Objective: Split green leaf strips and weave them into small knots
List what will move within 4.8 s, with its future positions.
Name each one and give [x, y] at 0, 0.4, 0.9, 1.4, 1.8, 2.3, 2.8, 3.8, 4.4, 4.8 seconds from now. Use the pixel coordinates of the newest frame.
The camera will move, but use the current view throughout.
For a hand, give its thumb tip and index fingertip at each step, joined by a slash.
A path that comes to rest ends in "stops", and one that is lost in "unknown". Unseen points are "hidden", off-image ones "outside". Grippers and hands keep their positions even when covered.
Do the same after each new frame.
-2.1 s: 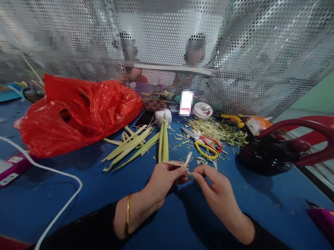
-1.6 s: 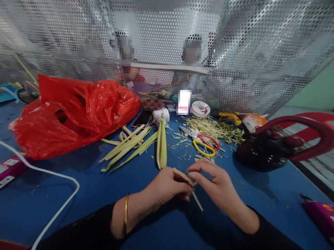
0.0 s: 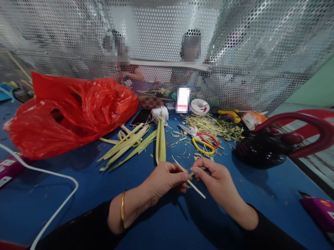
pale green woven leaf strips: [188, 177] [187, 172] [186, 170] [186, 170] [183, 165] [185, 168] [185, 169] [187, 174] [188, 180] [190, 183]
left hand: [195, 175]/[190, 179] [191, 166]/[189, 173] [191, 170]/[189, 170] [190, 171]/[186, 165] [183, 163]/[184, 161] [189, 168]/[188, 169] [187, 166]/[186, 168] [193, 171]/[190, 177] [195, 184]/[190, 190] [198, 188]/[192, 199]
right hand: [192, 167]/[193, 174] [200, 166]/[194, 163] [186, 191]/[177, 187] [187, 197]/[178, 194] [193, 169]/[192, 168] [189, 173]/[189, 179] [190, 175]/[188, 183] [189, 166]/[191, 172] [188, 172]/[186, 171] [189, 173]/[192, 180]

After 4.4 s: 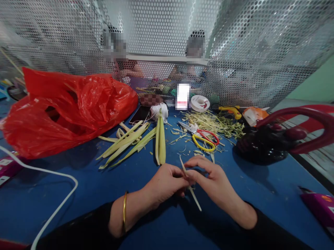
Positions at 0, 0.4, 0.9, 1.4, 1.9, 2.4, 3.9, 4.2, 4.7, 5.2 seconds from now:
pale green woven leaf strips: [188, 178] [190, 180] [184, 163] [184, 166] [185, 166] [185, 165] [184, 164] [183, 166] [187, 167] [188, 171]
left hand: [196, 182]/[190, 187] [198, 185]/[193, 196] [184, 158]/[188, 166] [187, 163]/[187, 166] [189, 164]/[189, 166] [188, 163]/[187, 169] [189, 162]/[186, 161] [188, 163]/[185, 165] [189, 162]/[189, 166] [192, 165]/[192, 172]
right hand: [188, 169]/[186, 168] [189, 170]/[192, 177] [196, 155]/[190, 154] [191, 168]/[190, 176] [188, 167]/[186, 173] [191, 169]/[187, 173] [193, 171]/[188, 172] [195, 174]/[188, 179] [197, 156]/[193, 157] [201, 154]/[196, 154]

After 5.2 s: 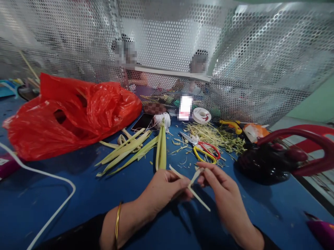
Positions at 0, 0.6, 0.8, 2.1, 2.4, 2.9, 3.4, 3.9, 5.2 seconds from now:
pale green woven leaf strips: [190, 185] [186, 178] [190, 190] [185, 179] [185, 176] [187, 178] [192, 193] [191, 193] [188, 182]
left hand: [194, 180]/[194, 188] [190, 177]/[190, 177] [194, 189]/[192, 194] [190, 175]/[186, 175] [189, 171]/[187, 173] [189, 172]/[189, 175] [196, 190]/[193, 194] [191, 195]/[192, 200] [193, 177]/[193, 181]
right hand: [203, 168]/[198, 168] [197, 180]/[195, 185] [198, 181]/[196, 174] [192, 181]/[192, 190] [197, 175]/[191, 176] [197, 174]/[192, 178] [199, 175]/[195, 172] [194, 187]/[194, 193] [194, 188]/[189, 190]

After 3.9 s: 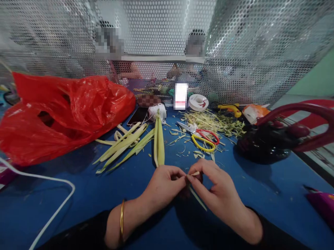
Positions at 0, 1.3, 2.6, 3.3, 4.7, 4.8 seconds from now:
pale green woven leaf strips: [189, 181] [185, 170] [188, 170] [189, 170] [188, 173] [188, 173]
left hand: [190, 182]/[191, 186] [189, 165]/[190, 169] [191, 167]/[190, 169] [194, 171]/[191, 168] [190, 176]/[194, 176] [191, 177]/[195, 176]
right hand: [191, 175]/[192, 180] [191, 175]/[187, 178] [192, 168]/[192, 174] [191, 167]/[192, 176] [191, 167]/[194, 174] [191, 167]/[195, 174]

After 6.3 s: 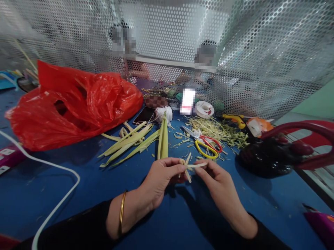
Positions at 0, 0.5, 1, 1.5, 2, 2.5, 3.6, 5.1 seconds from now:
pale green woven leaf strips: [186, 167] [188, 171] [190, 172] [189, 173] [189, 173] [190, 176] [196, 189] [189, 172]
left hand: [191, 167]/[187, 167] [193, 171]/[185, 167] [196, 176]/[186, 172] [193, 176]/[186, 173] [192, 175]/[186, 174] [189, 177]/[189, 178] [202, 194]/[194, 189] [195, 168]/[191, 175]
right hand: [196, 168]/[194, 169] [197, 174]/[193, 174] [195, 171]/[192, 172] [195, 173]/[192, 176] [194, 174]/[193, 178] [195, 172]/[197, 172] [194, 170]/[196, 179] [194, 177]/[197, 187]

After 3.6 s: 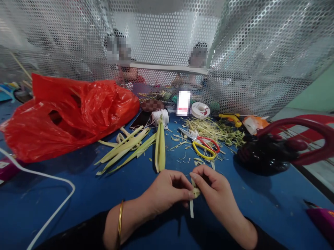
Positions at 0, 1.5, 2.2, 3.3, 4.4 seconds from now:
pale green woven leaf strips: [195, 192] [186, 176] [185, 173] [185, 175] [189, 186]
left hand: [200, 198]/[192, 193] [192, 171]/[189, 179] [192, 180]/[189, 178] [194, 179]/[190, 177] [195, 180]/[192, 185]
right hand: [192, 173]/[194, 182] [192, 181]/[195, 191] [189, 193]/[178, 191] [192, 198]/[181, 195] [189, 174]/[192, 181]

